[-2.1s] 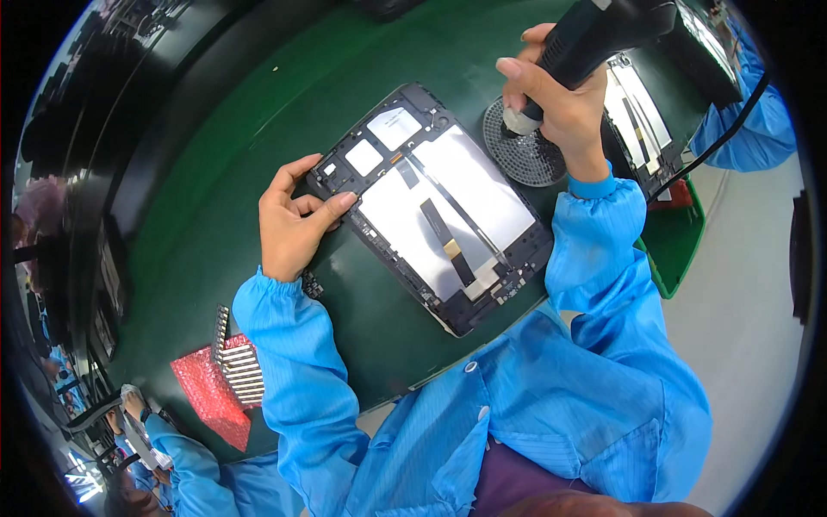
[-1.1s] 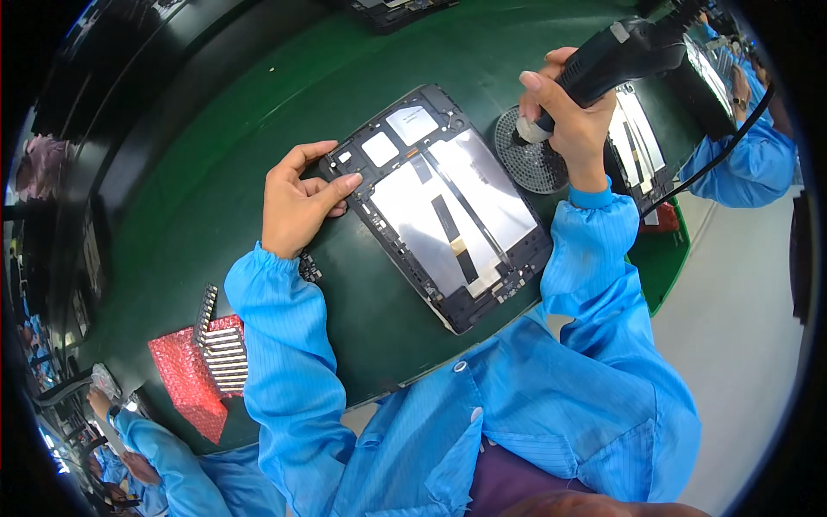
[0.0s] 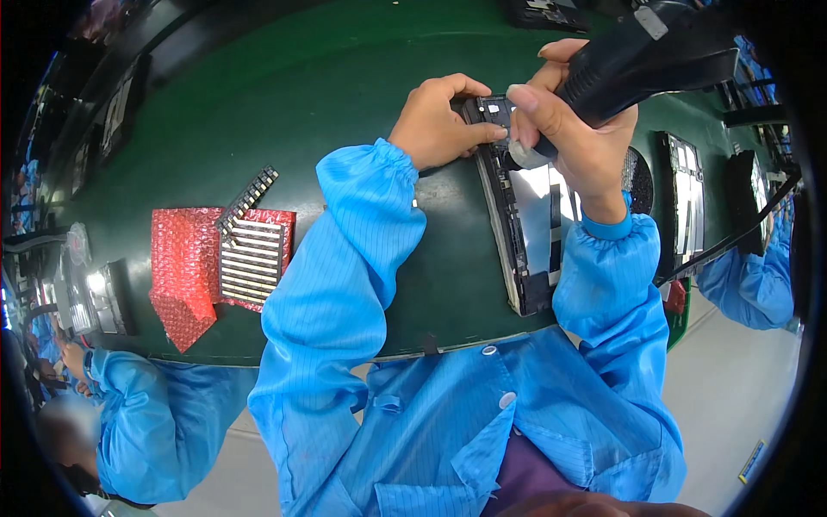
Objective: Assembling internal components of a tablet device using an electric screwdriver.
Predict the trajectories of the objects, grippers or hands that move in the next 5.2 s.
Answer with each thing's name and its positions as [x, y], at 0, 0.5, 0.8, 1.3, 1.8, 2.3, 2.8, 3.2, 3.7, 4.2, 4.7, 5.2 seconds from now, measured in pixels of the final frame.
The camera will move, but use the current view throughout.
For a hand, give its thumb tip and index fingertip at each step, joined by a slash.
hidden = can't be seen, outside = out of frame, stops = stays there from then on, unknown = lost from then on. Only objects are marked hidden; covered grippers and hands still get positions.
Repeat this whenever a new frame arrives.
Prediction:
black electric screwdriver: [618, 71] [621, 79] [623, 100] [723, 167] [697, 170] [626, 150] [579, 127] [581, 110] [604, 114] [682, 135] [686, 155] [713, 160]
open tablet chassis: [530, 207] [528, 211] [521, 219] [555, 187] [400, 67] outside [251, 12] stops
open tablet chassis: hidden hidden hidden hidden outside outside outside outside [508, 7] [541, 180] [529, 174] [529, 174]
left hand: [502, 136]/[485, 102] [495, 134]/[484, 101] [493, 138]/[482, 104] [576, 304]/[596, 280] [461, 137]/[462, 103] [319, 32]/[321, 7] [401, 14]/outside [416, 9]/outside [433, 45]/[448, 2] [495, 295]/[528, 266] [397, 218]/[376, 192] [341, 215]/[328, 200]
right hand: [522, 94]/[540, 45] [501, 107]/[524, 65] [515, 118]/[543, 74] [678, 134]/[694, 117] [631, 156]/[655, 132] [588, 167]/[606, 134] [568, 164]/[581, 109] [575, 153]/[583, 107] [598, 153]/[608, 123] [625, 139]/[644, 120] [627, 156]/[650, 118] [666, 138]/[681, 118]

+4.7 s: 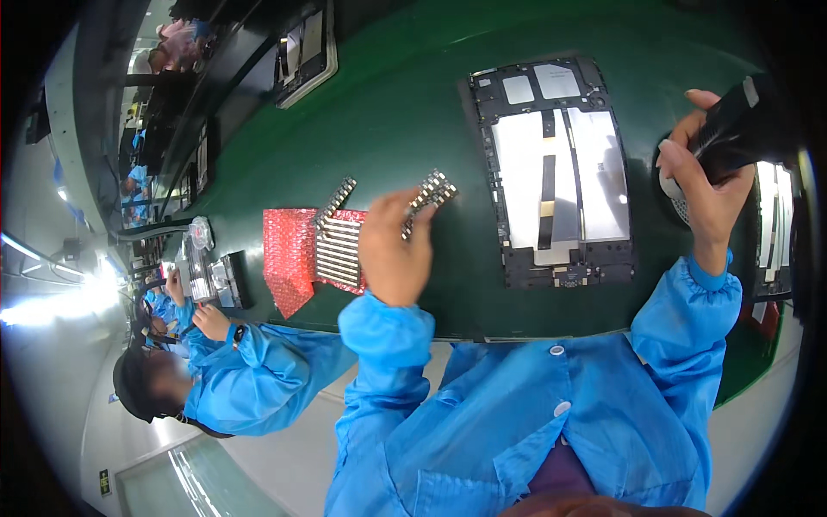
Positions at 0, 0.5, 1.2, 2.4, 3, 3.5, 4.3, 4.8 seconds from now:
black electric screwdriver: [737, 132] [773, 137] [757, 102] [769, 126] hidden hidden [621, 65] [462, 119]
open tablet chassis: [552, 174] [552, 174] [552, 174] [552, 174] [552, 174] [592, 184] [567, 199] [612, 167]
left hand: [447, 217]/[426, 195] [408, 213]/[398, 201] [519, 217]/[509, 217] [496, 154]/[494, 146] [501, 156]/[494, 132] [536, 169]/[496, 94] [542, 165]/[511, 95] [509, 150]/[516, 118]
right hand: [662, 140]/[685, 87] [708, 110]/[725, 80] [701, 80]/[719, 64] [724, 96]/[734, 71] [728, 96]/[741, 71] [698, 130]/[730, 77] [512, 115]/[525, 59] [470, 165]/[485, 106]

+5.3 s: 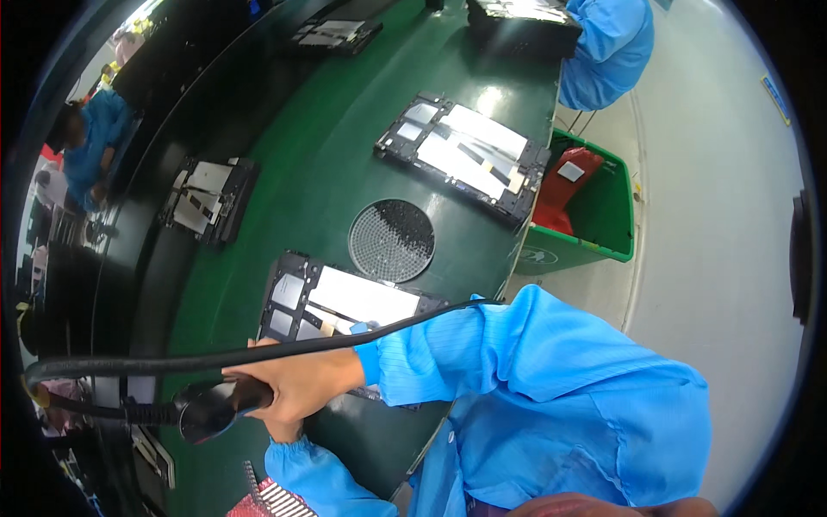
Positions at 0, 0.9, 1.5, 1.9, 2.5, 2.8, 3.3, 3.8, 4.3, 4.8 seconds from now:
black electric screwdriver: [220, 406] [365, 163] [362, 158] [365, 140] [214, 344] [217, 343] [232, 334] [263, 308] [344, 235] [309, 274]
open tablet chassis: [346, 317] [362, 332] [362, 330] [362, 329] [380, 315] [383, 310] [388, 306] [387, 292] [361, 315] [243, 199]
left hand: [291, 378]/[272, 357] [288, 353]/[259, 340] [275, 357]/[255, 339] [276, 356]/[257, 337] [286, 332]/[269, 316] [288, 329]/[271, 314] [288, 329]/[272, 315] [288, 327]/[273, 313] [419, 396]/[409, 373] [262, 253]/[251, 234]
right hand: [253, 420]/[232, 384] [324, 181]/[332, 150] [320, 185]/[326, 156] [325, 179]/[334, 144] [240, 380]/[210, 351] [220, 383]/[193, 345] [248, 375]/[223, 352] [238, 312]/[211, 276] [386, 209]/[290, 215] [310, 309]/[288, 304]

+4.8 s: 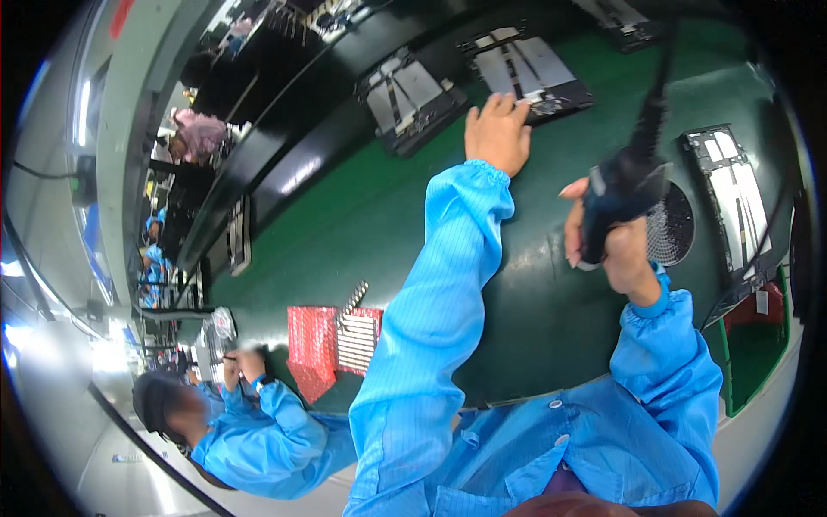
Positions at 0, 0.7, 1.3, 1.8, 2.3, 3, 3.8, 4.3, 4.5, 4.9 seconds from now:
black electric screwdriver: [620, 194] [574, 219] [632, 159] [667, 145] [670, 159] [692, 155] [693, 144] [679, 141] [681, 139] [679, 134]
open tablet chassis: [527, 75] [468, 116] stops
open tablet chassis with tape tabs: [410, 100] [389, 94] [454, 203] [539, 271] [552, 266] stops
left hand: [533, 132]/[534, 108] [389, 149]/[377, 120] [405, 258]/[392, 231] [540, 362]/[520, 320] [442, 305]/[434, 287] [426, 294]/[426, 296] [518, 299]/[512, 300] [490, 280]/[481, 277] [479, 274]/[469, 267] [462, 267]/[457, 257]
right hand: [614, 224]/[566, 196] [558, 269]/[558, 219] [581, 210]/[599, 189] [604, 178]/[614, 145] [621, 173]/[625, 135] [612, 184]/[632, 127] [641, 149]/[653, 117] [638, 144]/[657, 121] [640, 142]/[656, 123] [629, 140]/[645, 120]

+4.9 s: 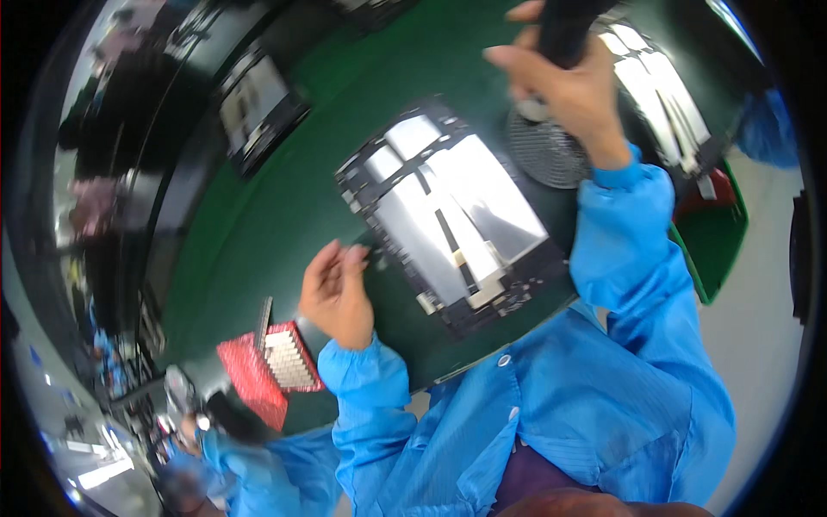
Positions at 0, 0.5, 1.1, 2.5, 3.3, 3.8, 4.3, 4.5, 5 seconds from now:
black electric screwdriver: [566, 28] [600, 33] [606, 28] [351, 116] [587, 24] [594, 31] [578, 32] [609, 22] [296, 155]
open tablet chassis with tape tabs: [450, 217] [450, 217] [450, 217] [466, 228] [469, 220] [457, 222] [460, 222] [463, 222] [456, 232]
left hand: [348, 250]/[340, 241] [392, 240]/[389, 231] [389, 222]/[384, 219] [411, 208]/[373, 146] [407, 222]/[367, 160] [369, 194]/[347, 170] [370, 194]/[347, 169] [369, 196]/[349, 168] [379, 184]/[366, 159]
right hand: [498, 50]/[518, 24] [533, 47]/[540, 12] [535, 44]/[544, 7] [318, 206]/[302, 161] [458, 99]/outside [532, 34]/[551, 9] [521, 57]/[542, 20] [530, 44]/[545, 10] [277, 214]/[253, 165]

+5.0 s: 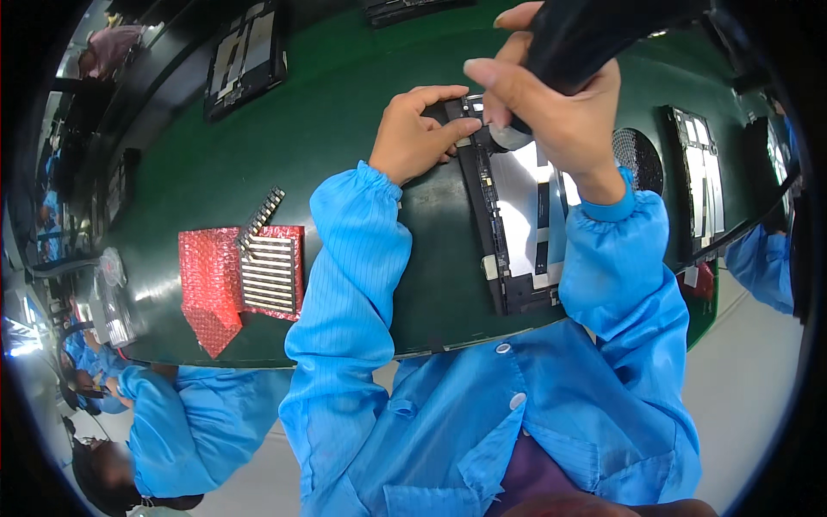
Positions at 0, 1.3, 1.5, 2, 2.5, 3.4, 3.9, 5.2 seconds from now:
black electric screwdriver: [581, 45] [569, 71] [570, 80] [732, 127] [700, 150] [666, 136] [645, 137] [667, 115]
open tablet chassis with tape tabs: [519, 207] [526, 213] [530, 211] [535, 202] [539, 203] outside stops
open tablet chassis: [413, 8] [413, 8] [413, 8] [413, 8] [413, 8] [413, 8] outside [519, 187]
left hand: [475, 127]/[465, 100] [469, 131]/[470, 97] [468, 135]/[471, 100] [496, 270]/[508, 251] [522, 354]/[542, 338] [392, 40]/[405, 2] [264, 48]/[263, 23] [498, 305]/[518, 270]
right hand: [481, 74]/[505, 14] [458, 133]/[472, 83] [460, 136]/[473, 93] [703, 148]/[659, 42] [751, 179]/[667, 84] [608, 176]/[610, 107] [605, 183]/[609, 123] [595, 118]/[615, 88]

